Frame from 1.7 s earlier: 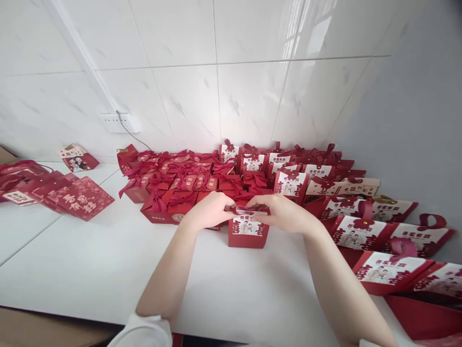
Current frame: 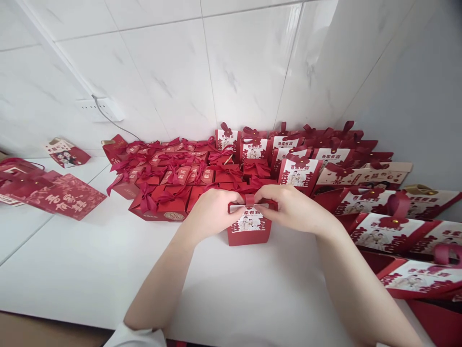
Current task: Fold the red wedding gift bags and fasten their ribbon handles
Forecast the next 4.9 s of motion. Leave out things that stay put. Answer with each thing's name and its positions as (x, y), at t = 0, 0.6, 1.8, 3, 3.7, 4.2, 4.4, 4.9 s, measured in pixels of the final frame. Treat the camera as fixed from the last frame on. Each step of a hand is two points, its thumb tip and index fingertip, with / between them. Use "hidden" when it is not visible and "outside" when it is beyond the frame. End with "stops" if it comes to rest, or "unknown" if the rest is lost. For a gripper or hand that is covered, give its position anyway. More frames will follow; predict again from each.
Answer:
red wedding gift bag with white couple card: (250, 225) (247, 224) (245, 227) (246, 225) (246, 224) (259, 220) (258, 218) (218, 191)
left hand: (244, 208)/(243, 211) (241, 209)/(242, 211) (245, 211)/(231, 218) (241, 206)/(236, 211) (247, 210)/(226, 214) (253, 192)/(257, 191) (249, 185)/(253, 186) (192, 158)/(206, 163)
right hand: (259, 208)/(255, 209) (261, 210)/(260, 212) (255, 209)/(260, 218) (251, 206)/(258, 213) (247, 190)/(254, 195) (283, 165)/(288, 175) (284, 161)/(282, 169) (251, 187)/(236, 185)

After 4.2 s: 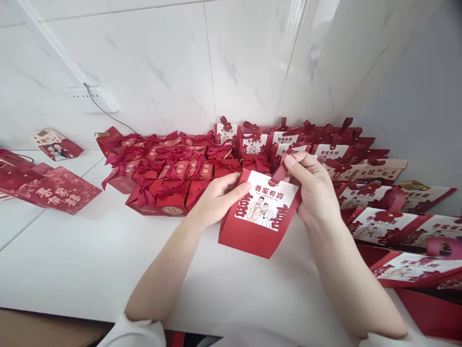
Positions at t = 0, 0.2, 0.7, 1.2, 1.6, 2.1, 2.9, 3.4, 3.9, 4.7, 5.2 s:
red wedding gift bag with white couple card: (260, 213) (259, 211) (219, 185) (236, 222) (235, 194) (250, 203) (241, 208) (242, 216) (242, 215) (250, 209) (261, 194)
left hand: (255, 185)/(258, 184) (250, 178)/(254, 180) (192, 150)/(206, 156) (239, 179)/(238, 194) (211, 157)/(222, 162) (211, 164)/(241, 165) (229, 169)/(231, 179) (241, 178)/(239, 190) (237, 172)/(239, 185) (216, 163)/(228, 167) (234, 171)/(239, 168)
right hand: (285, 158)/(290, 169) (286, 155)/(284, 163) (253, 180)/(237, 178) (259, 177)/(259, 193) (259, 178)/(244, 170) (263, 163)/(248, 174) (270, 170)/(260, 164) (265, 175)/(266, 185) (263, 174)/(260, 180) (278, 165)/(264, 175) (299, 156)/(288, 168)

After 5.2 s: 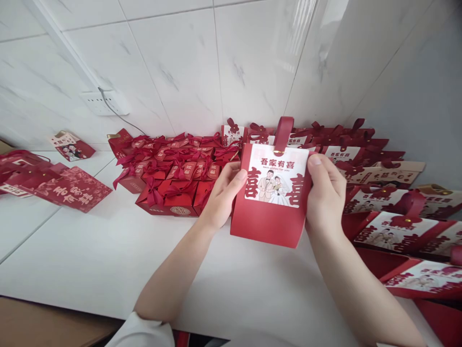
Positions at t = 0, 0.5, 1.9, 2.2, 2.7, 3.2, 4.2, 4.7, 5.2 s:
red wedding gift bag with white couple card: (272, 194) (267, 165) (256, 153) (254, 155) (261, 162) (253, 169) (255, 165) (243, 155) (243, 155)
left hand: (246, 170)/(249, 167) (250, 180)/(249, 173) (234, 164)/(242, 168) (226, 160)/(238, 162) (233, 166)/(247, 160) (226, 161)/(236, 155) (252, 181)/(241, 157) (236, 167)/(228, 152) (240, 172)/(228, 151)
right hand: (313, 156)/(300, 168) (309, 153)/(306, 165) (277, 171)/(276, 187) (273, 176)/(276, 190) (286, 168)/(288, 183) (305, 165)/(303, 189) (271, 184)/(295, 203) (261, 188)/(274, 204) (257, 186)/(271, 204)

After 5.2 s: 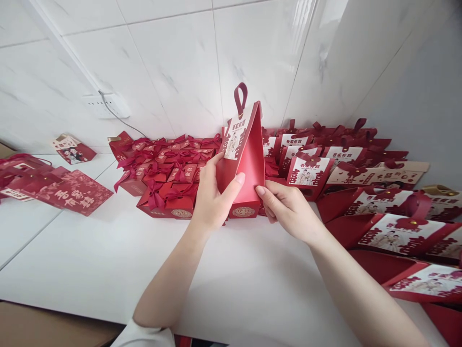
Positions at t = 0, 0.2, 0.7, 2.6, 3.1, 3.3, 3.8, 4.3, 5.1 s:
red wedding gift bag with white couple card: (243, 158) (245, 161) (255, 156) (294, 146) (320, 171) (324, 170) (255, 151) (247, 159) (275, 171)
left hand: (241, 176)/(229, 154) (237, 169)/(233, 158) (215, 166)/(235, 166) (263, 228)/(254, 177) (278, 270)/(268, 181) (281, 276)/(269, 181) (243, 177)/(242, 164) (224, 164)/(226, 152) (244, 175)/(250, 158)
right hand: (258, 190)/(272, 207) (261, 188)/(276, 208) (292, 171)/(285, 193) (337, 185)/(339, 202) unknown

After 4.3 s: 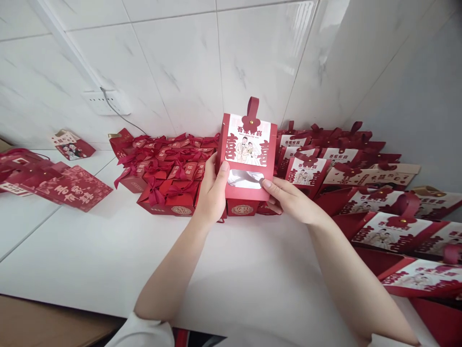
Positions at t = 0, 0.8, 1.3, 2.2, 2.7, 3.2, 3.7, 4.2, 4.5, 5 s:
red wedding gift bag with white couple card: (247, 157) (274, 169) (318, 117) (253, 182) (249, 202) (255, 214) (258, 222) stops
left hand: (225, 161)/(227, 151) (244, 172)/(250, 157) (204, 155)/(216, 145) (227, 164)/(234, 160) (229, 174)/(239, 177) (237, 201)/(233, 197) (240, 213)/(236, 209) (239, 213)/(237, 213) (244, 215)/(246, 198) (247, 213)/(249, 213)
right hand: (263, 182)/(270, 197) (294, 188)/(289, 198) (318, 168)/(310, 176) (282, 186)/(294, 202) (276, 189)/(273, 196) (277, 206)/(288, 218) (283, 208)/(281, 213) (287, 207)/(284, 221) (281, 211)/(274, 211) (270, 210)/(273, 218)

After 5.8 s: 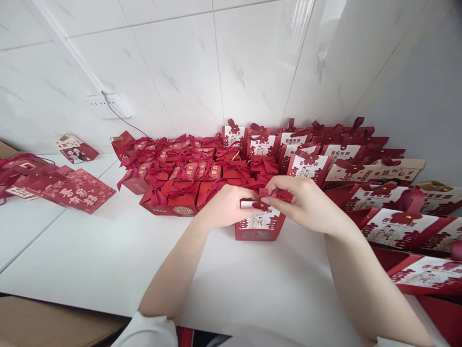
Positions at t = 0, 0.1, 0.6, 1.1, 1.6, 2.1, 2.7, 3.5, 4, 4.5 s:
left hand: (266, 213)/(259, 211) (265, 210)/(256, 211) (261, 214)/(256, 216) (255, 207)/(250, 207) (253, 205)/(251, 207) (252, 204)/(247, 207) (253, 208)/(248, 211) (233, 203)/(249, 210) (230, 205)/(248, 207) (236, 203)/(248, 204)
right hand: (268, 197)/(270, 201) (268, 195)/(273, 199) (270, 202)/(273, 204) (266, 206)/(265, 210) (268, 205)/(269, 210) (265, 205)/(265, 209) (266, 206)/(273, 212) (286, 205)/(268, 207) (279, 205)/(269, 210) (279, 202)/(271, 207)

